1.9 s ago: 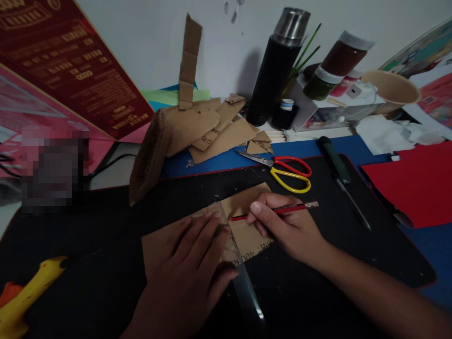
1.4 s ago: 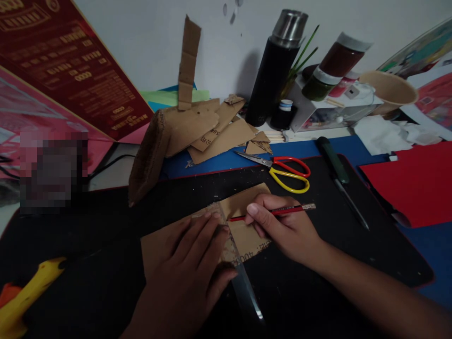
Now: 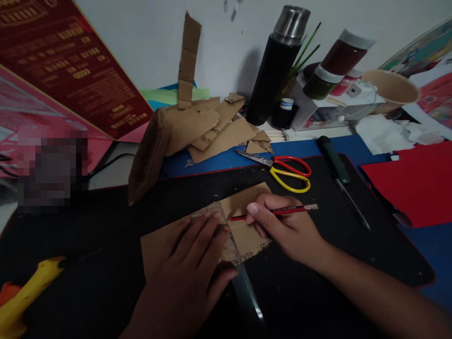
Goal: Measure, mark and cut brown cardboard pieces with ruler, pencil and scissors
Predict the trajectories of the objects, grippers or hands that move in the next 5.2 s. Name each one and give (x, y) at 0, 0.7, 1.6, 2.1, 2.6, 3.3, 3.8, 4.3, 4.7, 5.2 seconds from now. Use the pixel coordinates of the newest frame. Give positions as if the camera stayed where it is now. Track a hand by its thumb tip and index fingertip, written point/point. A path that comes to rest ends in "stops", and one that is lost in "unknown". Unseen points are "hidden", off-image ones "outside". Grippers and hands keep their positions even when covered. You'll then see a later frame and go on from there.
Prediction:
clear plastic ruler: (237, 260) (237, 262) (218, 272) (207, 266) (205, 266) (207, 278) (207, 280) (207, 281) (206, 278) (205, 275)
red and black pencil: (273, 213) (289, 209) (278, 215) (277, 214) (274, 217) (273, 214) (273, 209) (245, 220) (252, 217) (248, 221)
left hand: (231, 260)/(230, 232) (228, 259)/(230, 232) (211, 274)/(212, 245) (202, 281)/(204, 247) (201, 280)/(202, 245) stops
right hand: (246, 204)/(248, 228) (267, 194)/(258, 218) (260, 202)/(253, 222) (259, 202)/(252, 224) (252, 207)/(248, 227) (252, 204)/(248, 225) (254, 194)/(250, 216) (224, 201)/(223, 226) (235, 197)/(230, 219) (228, 205)/(226, 227)

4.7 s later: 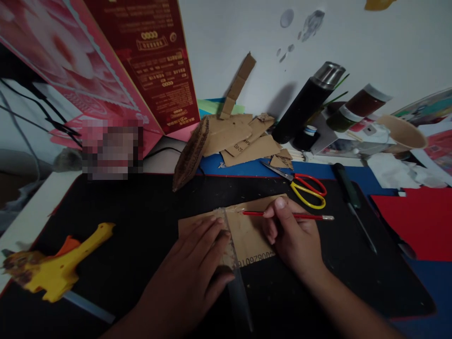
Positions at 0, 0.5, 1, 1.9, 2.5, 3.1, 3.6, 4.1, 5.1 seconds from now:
red and black pencil: (287, 216) (284, 219) (283, 219) (282, 220) (291, 215) (278, 227) (273, 228) stops
right hand: (276, 197)/(265, 216) (269, 202)/(259, 222) (266, 203)/(258, 223) (266, 206)/(257, 226) (277, 199)/(267, 218) (258, 213)/(252, 235) (253, 217)/(250, 240) stops

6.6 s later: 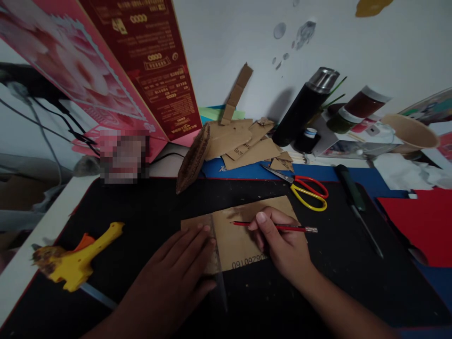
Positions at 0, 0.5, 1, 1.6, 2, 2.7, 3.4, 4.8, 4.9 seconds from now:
red and black pencil: (273, 226) (270, 227) (269, 229) (268, 229) (268, 229) (260, 236) (252, 238) (256, 237) (259, 233)
right hand: (257, 212)/(249, 232) (251, 213)/(247, 233) (249, 215)/(245, 236) (247, 216)/(244, 237) (246, 217)/(245, 238) (237, 224)/(236, 247) (228, 229)/(236, 253) (232, 228)/(235, 250) (239, 223)/(235, 243)

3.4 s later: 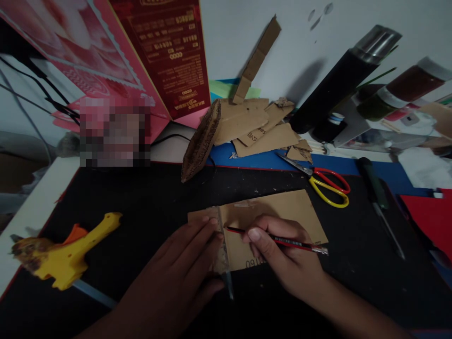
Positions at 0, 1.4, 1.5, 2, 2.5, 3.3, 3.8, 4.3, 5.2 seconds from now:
clear plastic ruler: (221, 252) (221, 252) (221, 252) (221, 252) (214, 255) (203, 262) (204, 261) stops
red and black pencil: (275, 239) (282, 239) (288, 236) (285, 238) (282, 240) (273, 237) (269, 236) (269, 237) (257, 245)
left hand: (216, 271)/(223, 240) (215, 270)/(223, 240) (215, 272)/(223, 240) (216, 275)/(223, 242) (211, 280)/(216, 242) (201, 287)/(207, 245) (200, 282)/(206, 243) stops
right hand: (247, 228)/(254, 254) (253, 227)/(253, 251) (262, 223)/(254, 244) (259, 224)/(250, 246) (260, 226)/(250, 247) (252, 217)/(242, 239) (246, 218)/(236, 238) (246, 219)/(237, 239) (228, 232)/(235, 260)

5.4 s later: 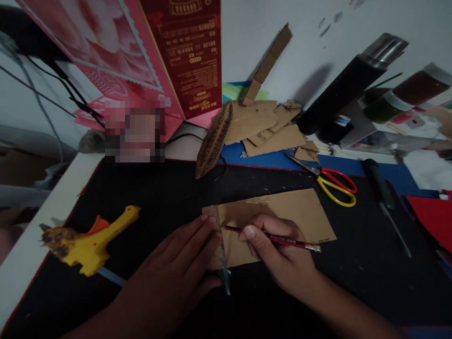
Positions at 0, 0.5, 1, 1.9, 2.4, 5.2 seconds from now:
clear plastic ruler: (219, 250) (219, 251) (219, 251) (219, 250) (220, 259) (312, 269)
red and black pencil: (271, 237) (270, 237) (270, 238) (276, 236) (285, 230) (355, 200)
right hand: (243, 224)/(252, 253) (242, 223)/(250, 252) (243, 223)/(253, 253) (248, 221)/(249, 247) (266, 212)/(254, 233) (359, 179)/(326, 198)

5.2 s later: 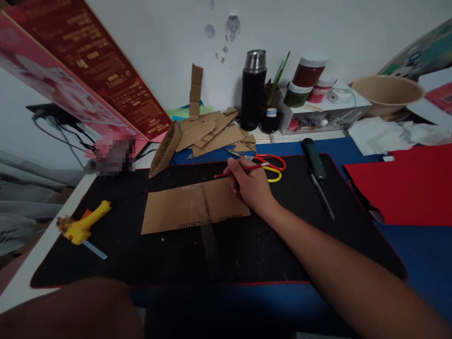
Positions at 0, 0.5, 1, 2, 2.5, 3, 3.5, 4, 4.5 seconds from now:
clear plastic ruler: (206, 227) (206, 227) (206, 227) (209, 231) (222, 226) (222, 222) stops
red and black pencil: (242, 170) (241, 171) (238, 171) (231, 171) (244, 166) (245, 162) (245, 163) (244, 163) (240, 164)
right hand: (227, 153)/(226, 174) (225, 155)/(226, 175) (223, 156)/(224, 176) (214, 156)/(219, 176) (231, 151)/(231, 169) (230, 147)/(233, 166) (234, 148)/(233, 167) (232, 146)/(234, 170) (229, 148)/(226, 168)

